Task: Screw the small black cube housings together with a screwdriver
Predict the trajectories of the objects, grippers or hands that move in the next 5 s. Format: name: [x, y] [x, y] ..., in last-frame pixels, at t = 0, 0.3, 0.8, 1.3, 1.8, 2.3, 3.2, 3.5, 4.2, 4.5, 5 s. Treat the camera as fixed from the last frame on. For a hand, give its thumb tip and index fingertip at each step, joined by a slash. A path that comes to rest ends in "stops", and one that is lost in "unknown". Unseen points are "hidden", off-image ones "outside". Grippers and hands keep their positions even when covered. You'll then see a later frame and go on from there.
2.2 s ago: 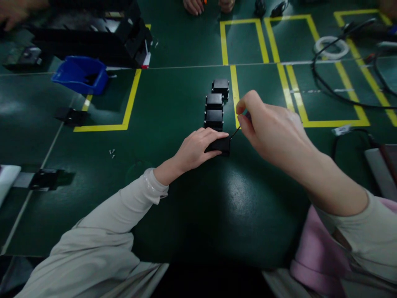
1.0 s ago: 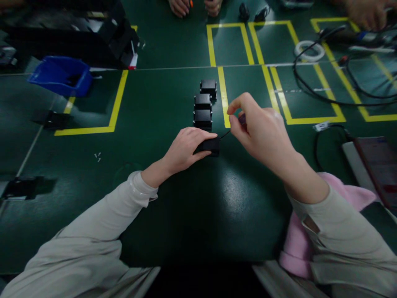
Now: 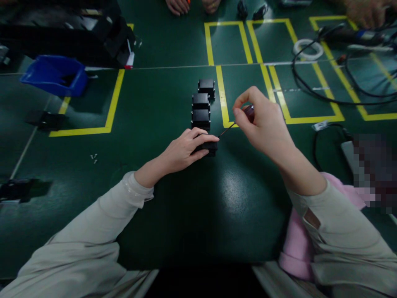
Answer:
screwdriver with dark purple handle: [236, 122] [233, 121] [239, 128] [239, 130] [239, 131] [238, 131] [238, 132] [238, 131] [238, 130] [238, 131] [237, 133]
right hand: [235, 109]/[233, 112] [230, 109]/[232, 113] [240, 118]/[238, 121] [241, 122]/[241, 124] [239, 122]/[242, 127] [240, 122]/[241, 126] [242, 119]/[242, 126] [241, 122]/[240, 125] [242, 123]/[242, 125] [239, 125]/[242, 127] [237, 127]/[240, 130]

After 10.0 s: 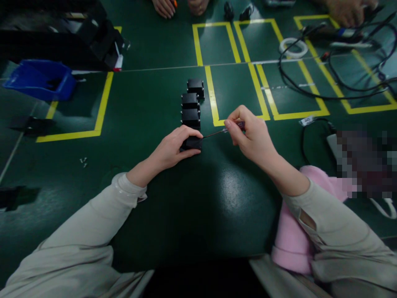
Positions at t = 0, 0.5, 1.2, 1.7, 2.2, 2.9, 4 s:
right hand: [224, 123]/[230, 128] [226, 124]/[228, 124] [226, 123]/[228, 123] [225, 122]/[228, 126] [225, 122]/[229, 126] [224, 126]/[224, 126] [226, 124]/[223, 120]

